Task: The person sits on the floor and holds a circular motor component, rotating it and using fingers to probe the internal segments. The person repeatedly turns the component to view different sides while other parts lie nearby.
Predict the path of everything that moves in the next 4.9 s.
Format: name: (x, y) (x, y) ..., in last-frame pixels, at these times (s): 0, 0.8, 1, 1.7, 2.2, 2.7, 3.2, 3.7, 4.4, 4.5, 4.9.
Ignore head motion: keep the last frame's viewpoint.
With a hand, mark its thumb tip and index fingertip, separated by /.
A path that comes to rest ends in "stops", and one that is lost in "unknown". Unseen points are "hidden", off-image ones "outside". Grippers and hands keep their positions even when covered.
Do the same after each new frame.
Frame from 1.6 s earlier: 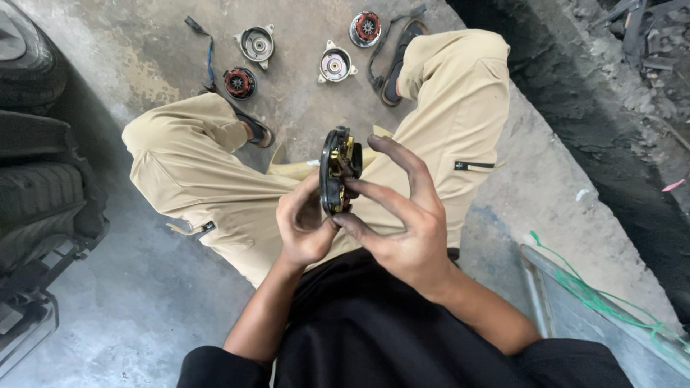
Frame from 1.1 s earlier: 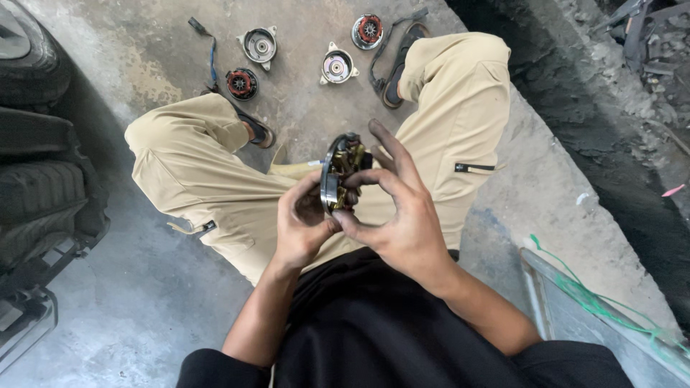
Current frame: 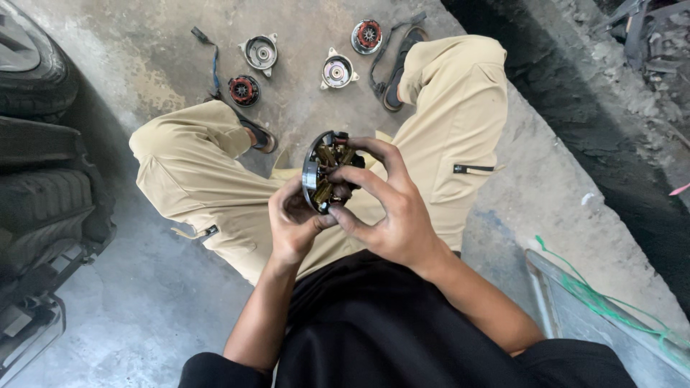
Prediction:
round black motor brush holder plate: (332, 172) (346, 183) (340, 181) (347, 183) (337, 165) (350, 162) (322, 140) (324, 134) (329, 148) (330, 150) (334, 152)
left hand: (338, 218)/(330, 177) (332, 231)/(342, 185) (332, 230)/(338, 183) (333, 232)/(345, 184) (333, 207)/(335, 169) (346, 209)/(349, 163) (316, 181)/(319, 145) (326, 175)/(320, 132) (309, 180)/(326, 147) (310, 183)/(326, 148) (317, 188)/(328, 155)
right hand: (335, 212)/(336, 174) (362, 188)/(361, 124) (363, 211)/(364, 184) (372, 191)/(366, 165) (363, 202)/(355, 170) (374, 187)/(368, 166) (344, 180)/(333, 144) (350, 170)/(340, 138) (342, 192)/(334, 151) (345, 192)/(336, 153) (346, 192)/(341, 153)

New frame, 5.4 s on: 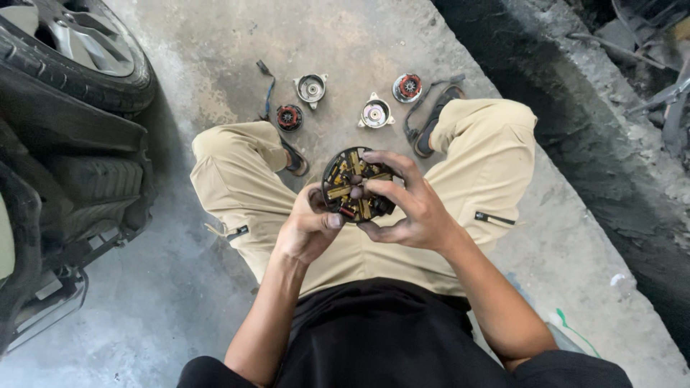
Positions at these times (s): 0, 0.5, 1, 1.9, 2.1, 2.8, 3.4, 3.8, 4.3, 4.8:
right hand: (364, 224)/(365, 187) (364, 223)/(368, 190) (364, 223)/(368, 188) (364, 221)/(370, 188) (362, 221)/(367, 188) (357, 225)/(363, 190) (362, 224)/(365, 194) (363, 223)/(362, 190) (363, 226)/(364, 196) (364, 209)/(363, 186)

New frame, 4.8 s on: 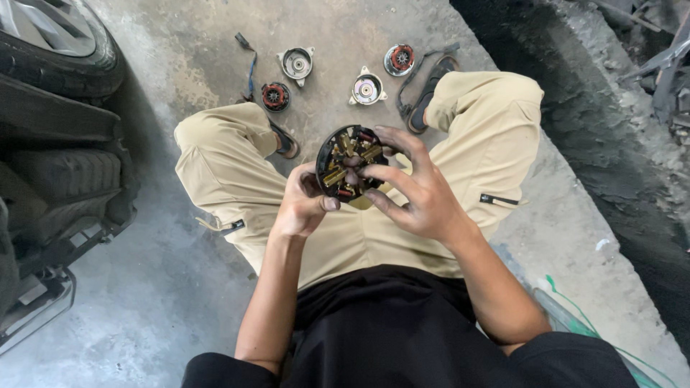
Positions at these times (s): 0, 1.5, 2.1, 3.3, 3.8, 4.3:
round black motor brush holder plate: (351, 164) (340, 164) (362, 182) (361, 167) (365, 173) (365, 165)
left hand: (338, 207)/(346, 168) (351, 209)/(345, 172) (339, 229)/(357, 172) (343, 211)/(357, 169) (357, 223)/(364, 176) (345, 210)/(362, 161)
right hand: (368, 196)/(367, 173) (357, 198)/(351, 172) (392, 185)/(380, 173) (369, 209)/(367, 169) (373, 190)/(381, 178) (374, 183)/(378, 170)

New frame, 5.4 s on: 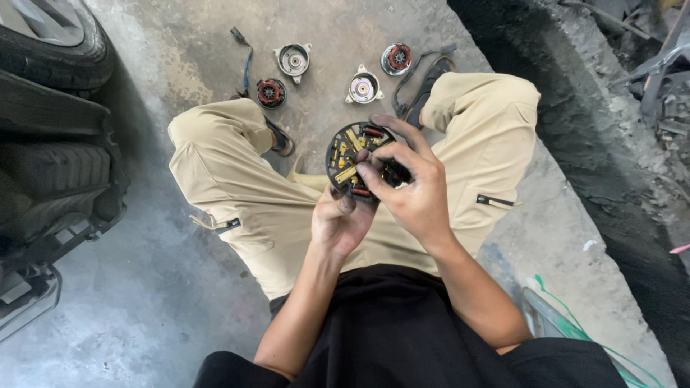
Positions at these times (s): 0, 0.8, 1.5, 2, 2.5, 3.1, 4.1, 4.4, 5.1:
round black motor brush holder plate: (364, 161) (366, 166) (361, 164) (360, 174) (357, 168) (351, 156) (352, 165) (352, 162) (350, 184)
left hand: (348, 202)/(361, 153) (348, 210)/(360, 161) (343, 209)/(356, 160) (347, 218)/(358, 167) (341, 212)/(353, 164) (333, 202)/(346, 157) (334, 209)/(349, 162) (341, 204)/(346, 163) (330, 223)/(346, 178)
right hand: (363, 169)/(376, 163) (369, 177)/(378, 169) (364, 180)/(372, 168) (366, 191)/(373, 177) (366, 187)/(368, 173) (366, 194)/(362, 163) (358, 209)/(358, 168) (371, 203)/(355, 164) (375, 211)/(354, 185)

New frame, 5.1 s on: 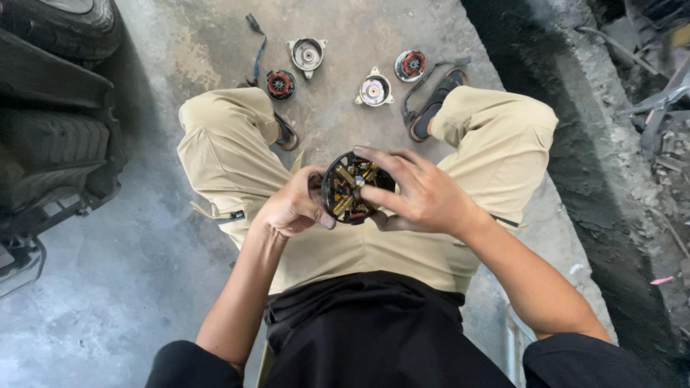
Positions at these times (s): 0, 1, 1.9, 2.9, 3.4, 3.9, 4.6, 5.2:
round black motor brush holder plate: (357, 188) (339, 191) (353, 189) (356, 182) (358, 183) (369, 181) (374, 180) (369, 170)
left hand: (332, 225)/(352, 181) (313, 227)/(332, 189) (325, 223)/(339, 186) (331, 220)/(344, 180) (330, 220)/(346, 179) (343, 218)/(358, 158) (350, 223)/(365, 168) (347, 216)/(359, 159)
right hand: (379, 217)/(363, 190) (359, 217)/(345, 191) (360, 224)/(361, 186) (366, 195)/(369, 179) (369, 201)/(367, 176) (381, 193)/(385, 174) (391, 196)/(396, 178) (410, 174)/(416, 146)

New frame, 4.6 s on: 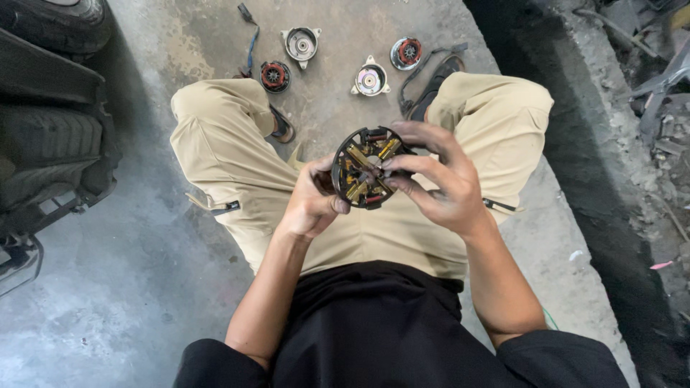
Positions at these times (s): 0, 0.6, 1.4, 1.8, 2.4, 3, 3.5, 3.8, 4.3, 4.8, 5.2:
round black motor brush holder plate: (370, 167) (365, 157) (362, 164) (349, 158) (352, 153) (339, 153) (333, 152) (340, 152) (347, 171) (356, 172) (355, 168)
left hand: (347, 211)/(361, 155) (344, 204)/(355, 147) (345, 212)/(352, 155) (346, 200)/(339, 159) (348, 187)/(336, 158) (344, 188)/(317, 145) (329, 186)/(312, 150) (332, 181)/(318, 144) (329, 212)/(335, 150) (334, 214)/(347, 145) (330, 208)/(342, 143)
right hand: (388, 183)/(392, 164) (406, 160)/(412, 130) (375, 170)/(383, 125) (355, 186)/(365, 159) (364, 175)/(378, 150) (361, 183)/(366, 154) (360, 178)/(360, 153) (359, 179)/(367, 149) (392, 170)/(396, 147) (368, 196)/(380, 148) (365, 200)/(373, 152)

